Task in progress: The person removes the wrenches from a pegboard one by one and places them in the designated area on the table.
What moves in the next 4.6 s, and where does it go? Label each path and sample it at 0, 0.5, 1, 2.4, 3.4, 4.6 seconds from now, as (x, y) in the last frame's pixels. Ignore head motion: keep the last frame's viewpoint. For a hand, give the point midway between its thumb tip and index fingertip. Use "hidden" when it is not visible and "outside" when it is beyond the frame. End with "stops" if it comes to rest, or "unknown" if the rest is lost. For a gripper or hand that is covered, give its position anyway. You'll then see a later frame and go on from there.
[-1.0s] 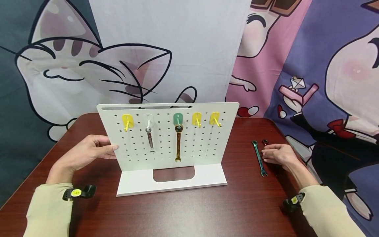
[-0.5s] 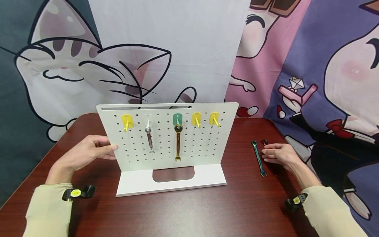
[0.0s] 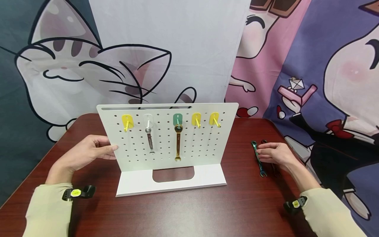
right hand: (258, 150) (249, 150) (238, 151) (205, 152) (192, 150) (182, 147)

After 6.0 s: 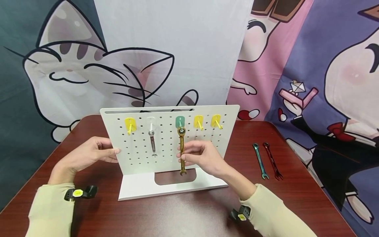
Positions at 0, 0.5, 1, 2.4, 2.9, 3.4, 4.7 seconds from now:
gold wrench: (182, 151) (183, 153) (183, 155) (189, 157) (195, 159) (201, 162) (222, 164)
right hand: (179, 155) (179, 157) (179, 158) (183, 157) (190, 158) (196, 159) (217, 161)

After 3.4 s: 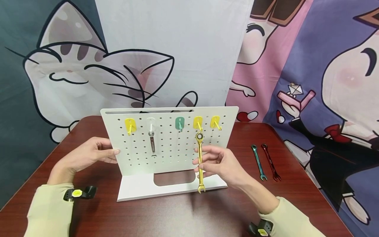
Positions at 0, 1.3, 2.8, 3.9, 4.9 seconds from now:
gold wrench: (200, 163) (221, 165) (231, 166) (240, 164) (248, 161)
right hand: (195, 159) (216, 162) (227, 163) (236, 162) (245, 158)

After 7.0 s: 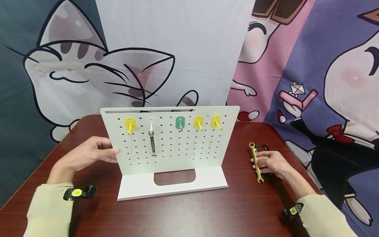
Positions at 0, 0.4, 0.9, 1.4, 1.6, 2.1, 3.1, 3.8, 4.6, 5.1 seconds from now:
right hand: (255, 159) (254, 160) (254, 160) (254, 160) (254, 160) (254, 159) (258, 153) (249, 146) (239, 147) (231, 149)

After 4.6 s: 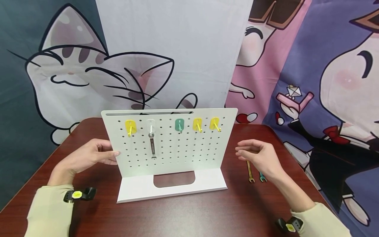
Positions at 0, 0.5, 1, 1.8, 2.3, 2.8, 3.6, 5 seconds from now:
right hand: (238, 149) (230, 150) (219, 149) (200, 149) (192, 149) (186, 148) (175, 148) (153, 149)

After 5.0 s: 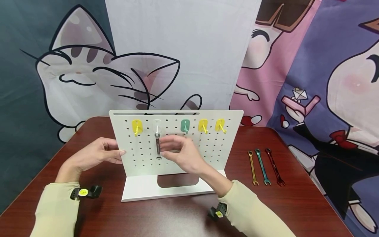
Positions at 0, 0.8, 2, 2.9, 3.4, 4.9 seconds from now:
small silver wrench: (158, 146) (157, 153) (158, 155) (184, 158) (192, 160) (227, 161)
right hand: (158, 148) (153, 154) (153, 151) (181, 154) (188, 156) (224, 159)

